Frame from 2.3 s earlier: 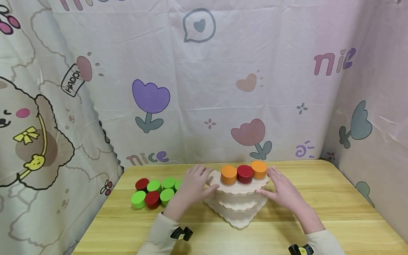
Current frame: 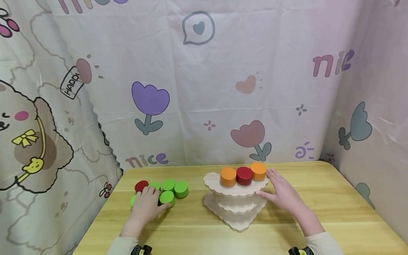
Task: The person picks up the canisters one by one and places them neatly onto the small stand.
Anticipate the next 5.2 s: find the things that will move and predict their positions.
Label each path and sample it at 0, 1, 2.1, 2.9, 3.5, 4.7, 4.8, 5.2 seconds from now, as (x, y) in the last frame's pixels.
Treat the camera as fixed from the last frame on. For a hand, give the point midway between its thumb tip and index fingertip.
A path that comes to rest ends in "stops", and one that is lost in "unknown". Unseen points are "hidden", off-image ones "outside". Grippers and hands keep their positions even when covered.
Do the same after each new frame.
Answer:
green canister: (167, 199) (167, 200) (176, 196) (190, 180) (202, 173) (212, 173) stops
left hand: (159, 201) (161, 202) (169, 199) (183, 183) (196, 176) (206, 174) stops

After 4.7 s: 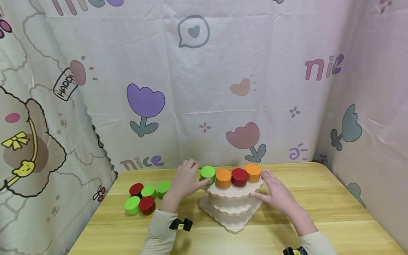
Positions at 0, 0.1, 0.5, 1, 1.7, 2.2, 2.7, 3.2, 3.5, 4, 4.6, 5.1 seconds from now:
red canister: (147, 205) (147, 205) (147, 205) (147, 205) (147, 205) (147, 205) (147, 205) (147, 205) (147, 205) (150, 206) (158, 208) (169, 208)
left hand: (202, 176) (202, 176) (203, 175) (197, 174) (168, 186) (152, 196) (144, 205) (141, 208) (141, 208) (143, 209) (151, 211) (163, 211)

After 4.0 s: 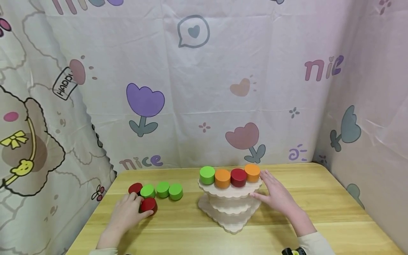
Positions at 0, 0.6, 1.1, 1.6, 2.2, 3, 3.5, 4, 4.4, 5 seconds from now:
red canister: (149, 206) (157, 208) (168, 208) (180, 208) (199, 206) (222, 211) (230, 211) (232, 208) (232, 207) (242, 205)
left hand: (142, 209) (150, 211) (162, 211) (174, 211) (194, 209) (217, 213) (225, 213) (227, 212) (226, 211) (230, 211)

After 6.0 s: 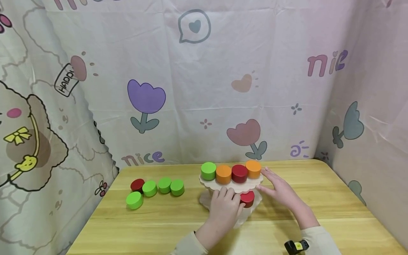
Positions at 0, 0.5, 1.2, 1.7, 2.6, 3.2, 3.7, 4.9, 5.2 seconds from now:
green canister: (135, 200) (135, 200) (135, 200) (135, 200) (135, 200) (135, 200) (134, 201) (141, 199) (147, 197)
left hand: (237, 203) (237, 203) (221, 211) (201, 207) (152, 190) (135, 195) (129, 199) (136, 200) (142, 198)

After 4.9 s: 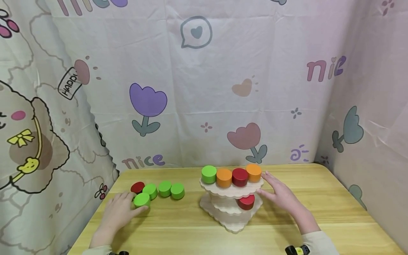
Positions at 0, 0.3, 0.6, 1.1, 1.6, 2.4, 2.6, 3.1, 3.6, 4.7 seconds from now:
green canister: (142, 201) (148, 199) (157, 198) (172, 203) (188, 204) (209, 202) (212, 202) (216, 203) (217, 203) (224, 203)
left hand: (136, 203) (142, 201) (150, 202) (166, 206) (182, 209) (204, 207) (206, 207) (211, 206) stops

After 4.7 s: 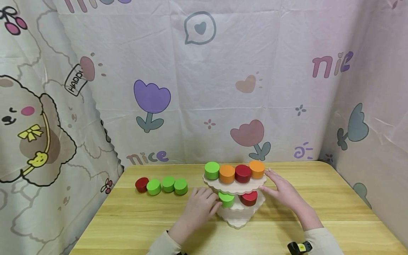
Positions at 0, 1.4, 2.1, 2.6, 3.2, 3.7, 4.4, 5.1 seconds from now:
red canister: (142, 185) (142, 185) (142, 185) (142, 185) (142, 185) (142, 184) (139, 185) (132, 180)
left hand: (216, 204) (197, 191) (167, 176) (148, 176) (135, 181) (135, 185) (132, 188) (125, 181)

